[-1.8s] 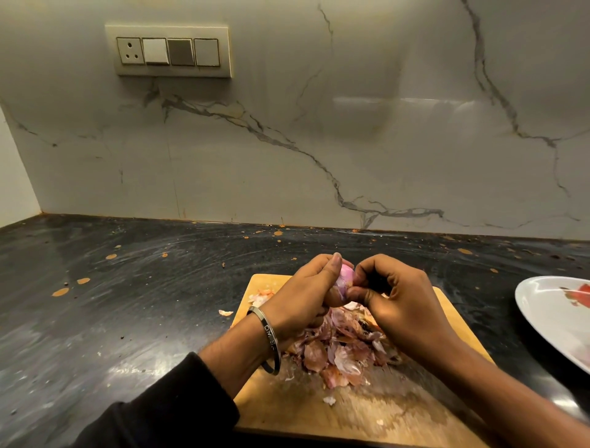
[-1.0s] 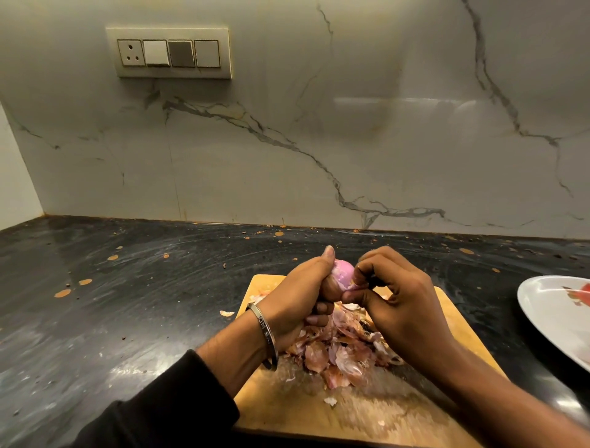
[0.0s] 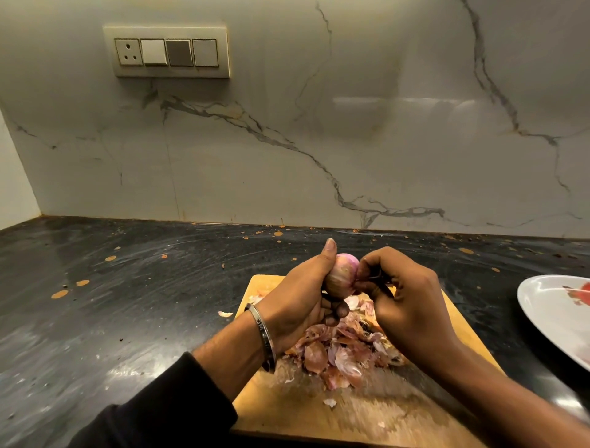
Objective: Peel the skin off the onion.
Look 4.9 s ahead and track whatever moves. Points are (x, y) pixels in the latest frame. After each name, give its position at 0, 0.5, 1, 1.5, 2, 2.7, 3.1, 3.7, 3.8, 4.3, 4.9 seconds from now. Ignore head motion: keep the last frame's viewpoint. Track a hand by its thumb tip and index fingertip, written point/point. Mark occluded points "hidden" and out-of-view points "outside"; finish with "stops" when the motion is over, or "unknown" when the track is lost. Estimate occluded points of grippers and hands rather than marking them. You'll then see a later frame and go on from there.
small red onion: (341, 275) (323, 261) (332, 265) (346, 264) (349, 270) (348, 271) (346, 268) (349, 274) (351, 275) (343, 268) (343, 272)
left hand: (332, 240)/(358, 278) (304, 235)/(344, 267) (323, 237)/(344, 260) (349, 273)/(349, 244) (351, 270)/(357, 249) (348, 265)/(360, 247) (345, 261)/(355, 242) (340, 255)/(361, 256) (339, 255)/(361, 257) (330, 240)/(354, 259) (340, 243)/(366, 271)
right hand: (366, 289)/(357, 277) (359, 295)/(351, 293) (352, 285)/(354, 257) (357, 278)/(357, 243) (349, 297)/(366, 258) (343, 299)/(364, 268) (346, 293)/(361, 271) (346, 305)/(364, 272) (347, 306)/(364, 274) (354, 290)/(363, 274) (361, 286)/(366, 276)

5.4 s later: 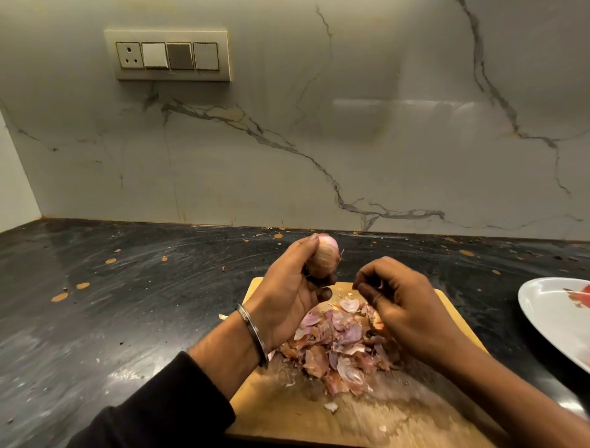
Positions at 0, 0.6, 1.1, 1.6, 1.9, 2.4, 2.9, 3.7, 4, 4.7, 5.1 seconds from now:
small red onion: (322, 256) (343, 278) (325, 263) (348, 269) (358, 265) (362, 275) (362, 282) (359, 280) (358, 280) (354, 281) (344, 290)
left hand: (317, 239)/(332, 245) (339, 247)/(359, 276) (310, 235)/(341, 250) (340, 244)/(338, 263) (343, 260)/(348, 249) (344, 274)/(354, 252) (340, 270)/(355, 266) (339, 266)/(346, 257) (336, 268)/(348, 257) (339, 267)/(345, 256) (326, 259)/(333, 262)
right hand: (360, 289)/(354, 289) (359, 287)/(362, 283) (361, 289)/(353, 294) (346, 293)/(356, 262) (377, 261)/(361, 248) (378, 256)/(358, 265) (372, 257)/(355, 275) (370, 259)/(353, 270) (371, 261)/(353, 266) (362, 276)/(351, 262) (349, 296)/(341, 271)

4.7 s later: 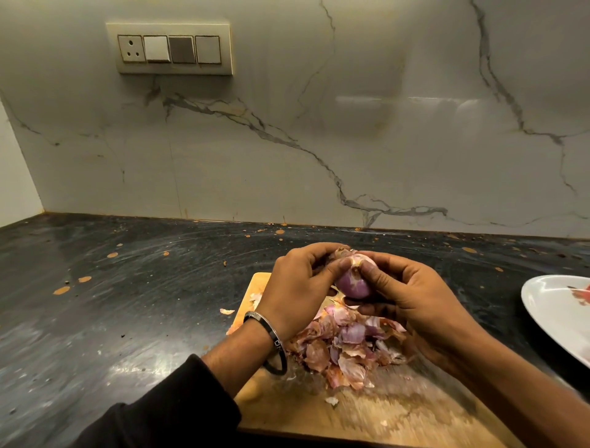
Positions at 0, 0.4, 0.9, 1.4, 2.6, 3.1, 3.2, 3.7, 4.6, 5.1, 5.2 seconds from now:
small red onion: (356, 276) (345, 285) (359, 277) (361, 273) (373, 274) (373, 277) (371, 277) (379, 276) (369, 272) (363, 270) (362, 271)
left hand: (340, 262)/(347, 251) (328, 254)/(335, 257) (340, 249)/(350, 254) (339, 260)/(345, 254) (368, 274)/(351, 269) (353, 263)/(349, 280) (350, 265)/(349, 283) (353, 276)/(350, 287) (357, 263)/(356, 258) (338, 252)/(341, 256) (324, 242)/(331, 255)
right hand: (364, 271)/(353, 257) (351, 291)/(342, 266) (358, 274)/(346, 255) (366, 270)/(356, 250) (378, 247)/(357, 260) (379, 238)/(349, 263) (375, 243)/(347, 265) (396, 236)/(354, 272) (384, 239)/(353, 258) (372, 252)/(355, 257) (374, 252)/(353, 260)

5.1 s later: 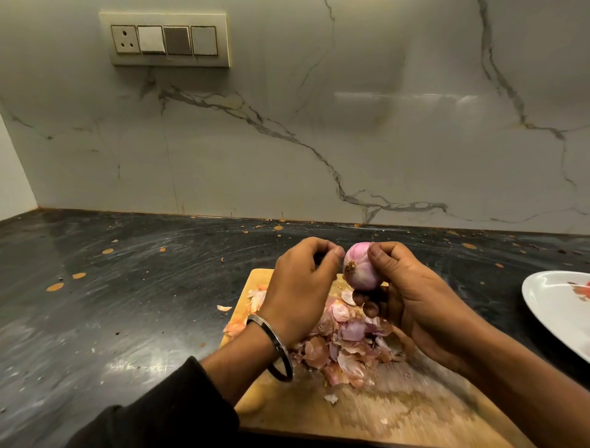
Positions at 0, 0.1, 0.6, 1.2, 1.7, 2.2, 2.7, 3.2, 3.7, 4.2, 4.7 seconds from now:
small red onion: (363, 266) (362, 267) (368, 269) (366, 268) (360, 264) (370, 254) (366, 257) (363, 263) (365, 260) (366, 262) (363, 265)
left hand: (337, 247)/(340, 251) (323, 238)/(331, 250) (350, 262)/(353, 247) (353, 259)/(354, 246) (332, 246)/(335, 241) (326, 256)/(337, 268) (355, 258)/(350, 235) (346, 252)/(344, 243) (353, 257)/(350, 243) (344, 254)/(351, 245) (340, 256)/(347, 250)
right hand: (372, 247)/(355, 252) (375, 247)/(353, 255) (388, 238)/(347, 267) (364, 256)/(346, 254) (359, 264)/(348, 239) (371, 264)/(364, 230) (374, 258)/(361, 237) (356, 271)/(360, 246) (349, 291)/(367, 240) (349, 293)/(364, 240) (354, 295)/(360, 245)

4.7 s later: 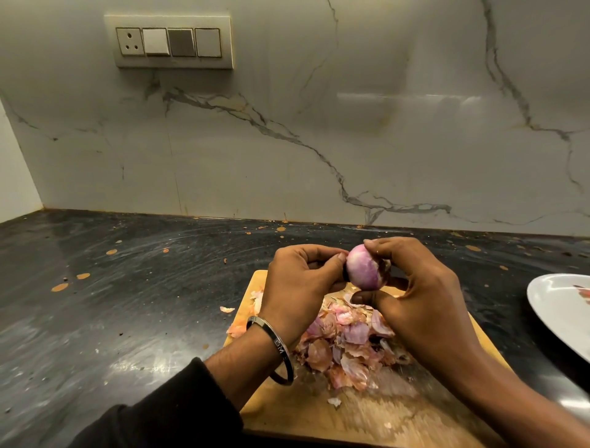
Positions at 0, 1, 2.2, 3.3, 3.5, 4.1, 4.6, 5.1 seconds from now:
small red onion: (366, 267) (368, 266) (363, 266) (380, 268) (378, 271) (373, 271) (370, 270) (374, 265)
left hand: (343, 258)/(351, 252) (340, 252)/(341, 274) (342, 254)/(348, 259) (360, 263)/(358, 261) (361, 263)/(362, 270) (348, 256)/(350, 249) (350, 260)/(354, 252) (344, 251)/(348, 248)
right hand: (357, 297)/(364, 248) (351, 295)/(367, 241) (358, 294)/(359, 242) (345, 296)/(372, 243) (344, 299)/(370, 249) (349, 293)/(370, 246) (348, 292)/(368, 259) (350, 289)/(376, 248)

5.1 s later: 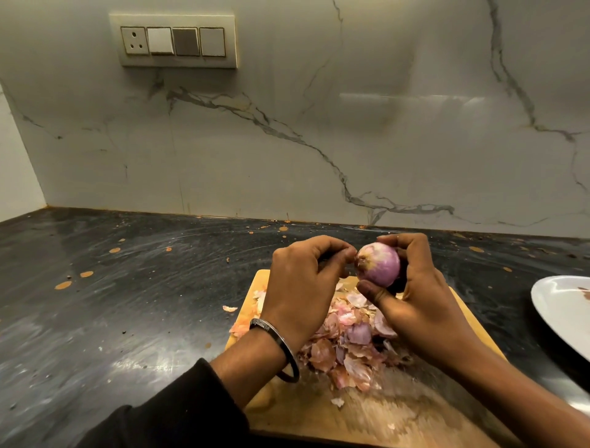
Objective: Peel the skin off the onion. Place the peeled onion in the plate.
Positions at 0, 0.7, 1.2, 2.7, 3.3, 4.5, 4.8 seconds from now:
small red onion: (378, 265) (368, 273) (373, 275) (443, 273) outside outside hidden
left hand: (349, 251)/(353, 248) (345, 250)/(343, 260) (362, 254)/(348, 284) (452, 288)/(426, 251) outside outside outside/(580, 291)
right hand: (354, 289)/(381, 248) (348, 298)/(372, 253) (351, 299)/(369, 256) (446, 307)/(459, 249) outside outside outside

